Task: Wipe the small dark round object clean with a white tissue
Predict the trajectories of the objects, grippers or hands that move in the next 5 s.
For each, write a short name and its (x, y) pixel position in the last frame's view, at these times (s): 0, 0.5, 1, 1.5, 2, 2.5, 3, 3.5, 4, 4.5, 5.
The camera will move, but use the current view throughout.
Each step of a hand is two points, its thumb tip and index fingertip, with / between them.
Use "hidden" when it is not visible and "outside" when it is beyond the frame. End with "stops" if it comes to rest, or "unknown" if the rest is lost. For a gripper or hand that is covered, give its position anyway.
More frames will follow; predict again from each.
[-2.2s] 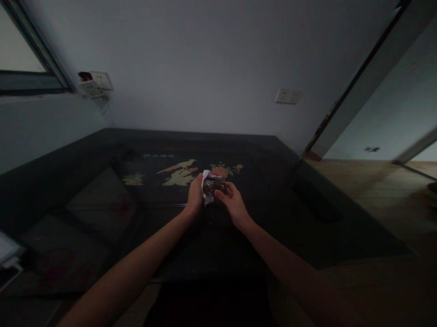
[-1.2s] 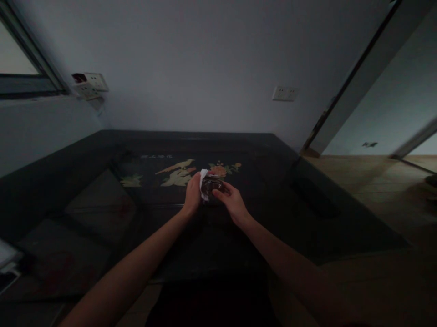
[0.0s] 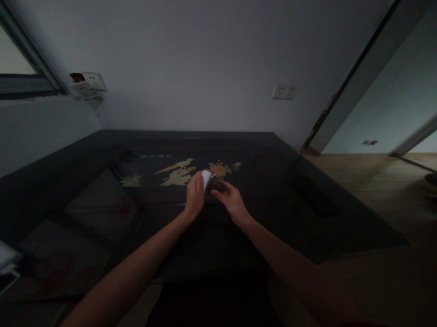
white tissue: (206, 178) (202, 183) (205, 179) (205, 179) (203, 184) (204, 183) (201, 184) (210, 184) (201, 186) (210, 182) (202, 185)

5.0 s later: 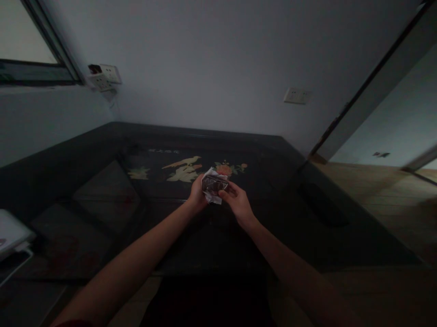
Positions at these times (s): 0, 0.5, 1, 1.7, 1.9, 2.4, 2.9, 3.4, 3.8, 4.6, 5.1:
small dark round glass object: (215, 185) (225, 189) (216, 185) (220, 187) (215, 185) (214, 184) (218, 184) (223, 184) (219, 181) (222, 185) (216, 184)
white tissue: (210, 183) (222, 183) (210, 183) (213, 178) (206, 184) (206, 184) (209, 182) (213, 182) (207, 183) (214, 179) (210, 188)
left hand: (211, 171)/(222, 174) (217, 177)/(227, 178) (211, 172)/(222, 171) (210, 172)/(221, 175) (210, 173)/(220, 172) (207, 174)/(215, 170) (206, 174)/(214, 172) (210, 172)/(218, 171) (205, 169)/(215, 169) (210, 172)/(220, 173) (212, 173)/(218, 174)
right hand: (217, 192)/(219, 181) (218, 191)/(221, 183) (218, 191)/(220, 182) (217, 193)/(221, 182) (217, 193)/(221, 181) (223, 187)/(229, 183) (225, 184)/(224, 183) (221, 187)/(221, 186) (225, 185)/(220, 185) (221, 189)/(222, 182) (220, 189)/(220, 181)

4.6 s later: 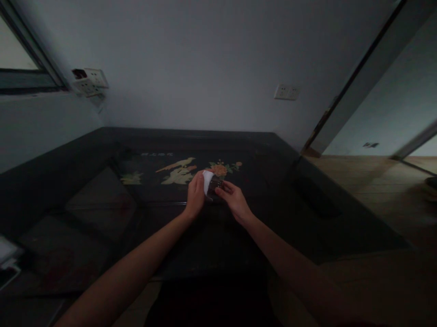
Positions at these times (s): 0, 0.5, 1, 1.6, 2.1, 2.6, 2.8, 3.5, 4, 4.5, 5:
white tissue: (207, 180) (204, 189) (209, 182) (203, 184) (201, 184) (208, 180) (205, 180) (213, 181) (204, 187) (209, 179) (201, 182)
left hand: (202, 173)/(212, 173) (205, 174)/(212, 174) (205, 174)/(211, 170) (203, 171)/(213, 172) (201, 172)/(210, 172) (205, 174)/(213, 171) (205, 170)/(214, 171) (211, 176)/(217, 173) (207, 174)/(215, 174) (203, 174)/(213, 172) (204, 170)/(214, 171)

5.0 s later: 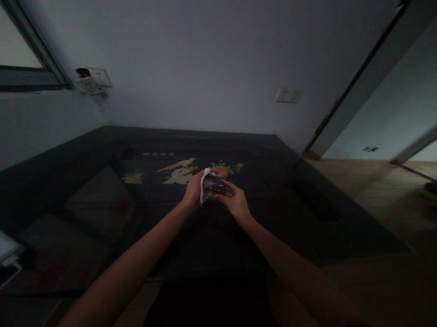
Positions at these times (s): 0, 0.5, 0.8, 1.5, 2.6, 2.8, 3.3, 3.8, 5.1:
white tissue: (203, 183) (214, 179) (213, 181) (211, 181) (218, 185) (212, 183) (206, 181) (208, 181) (205, 187)
left hand: (207, 171)/(216, 172) (209, 175)/(218, 175) (211, 174)/(220, 177) (207, 176)/(215, 173) (211, 178)/(220, 178) (207, 174)/(216, 175) stops

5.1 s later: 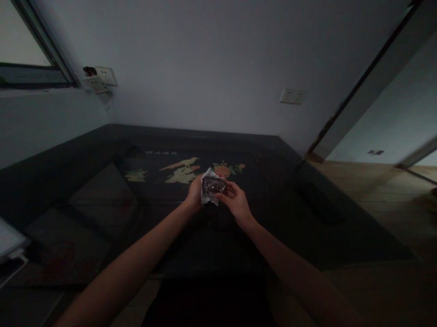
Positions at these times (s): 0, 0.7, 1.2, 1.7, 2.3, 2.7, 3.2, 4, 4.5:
small dark round glass object: (214, 186) (216, 188) (218, 188) (215, 187) (220, 189) (216, 188) (216, 185) (214, 186) (224, 185)
white tissue: (207, 186) (206, 183) (211, 179) (206, 185) (218, 182) (208, 180) (208, 182) (206, 184) (215, 184)
right hand: (214, 195)/(221, 183) (214, 195)/(222, 185) (215, 194)/(223, 185) (214, 195)/(222, 185) (215, 194)/(224, 185) (214, 195)/(223, 185) (215, 193)/(222, 185) (214, 196)/(220, 181) (230, 182)/(226, 181)

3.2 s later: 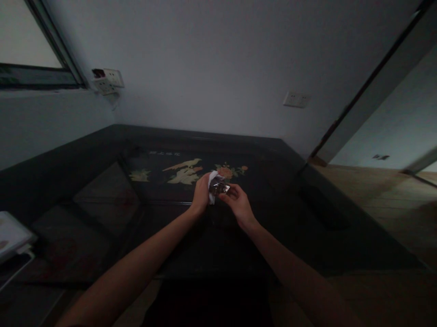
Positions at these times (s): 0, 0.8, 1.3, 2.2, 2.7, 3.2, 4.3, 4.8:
small dark round glass object: (219, 187) (218, 188) (227, 187) (242, 190) (245, 191) (240, 197) (242, 192) (247, 190)
white tissue: (212, 183) (209, 186) (219, 185) (234, 186) (239, 190) (238, 186) (230, 182) (235, 190)
left hand: (210, 174)/(220, 174) (214, 172)/(222, 174) (218, 176)/(219, 178) (232, 195)/(237, 182) (230, 202)/(243, 188) (234, 196)/(240, 181) (232, 194)/(241, 182) (237, 205)/(248, 198)
right hand: (219, 195)/(225, 187) (217, 197)/(223, 183) (233, 184)/(230, 183) (253, 178)/(239, 179) (255, 178)/(244, 178) (242, 184)/(236, 182) (248, 180)/(242, 179) (251, 178)/(244, 179)

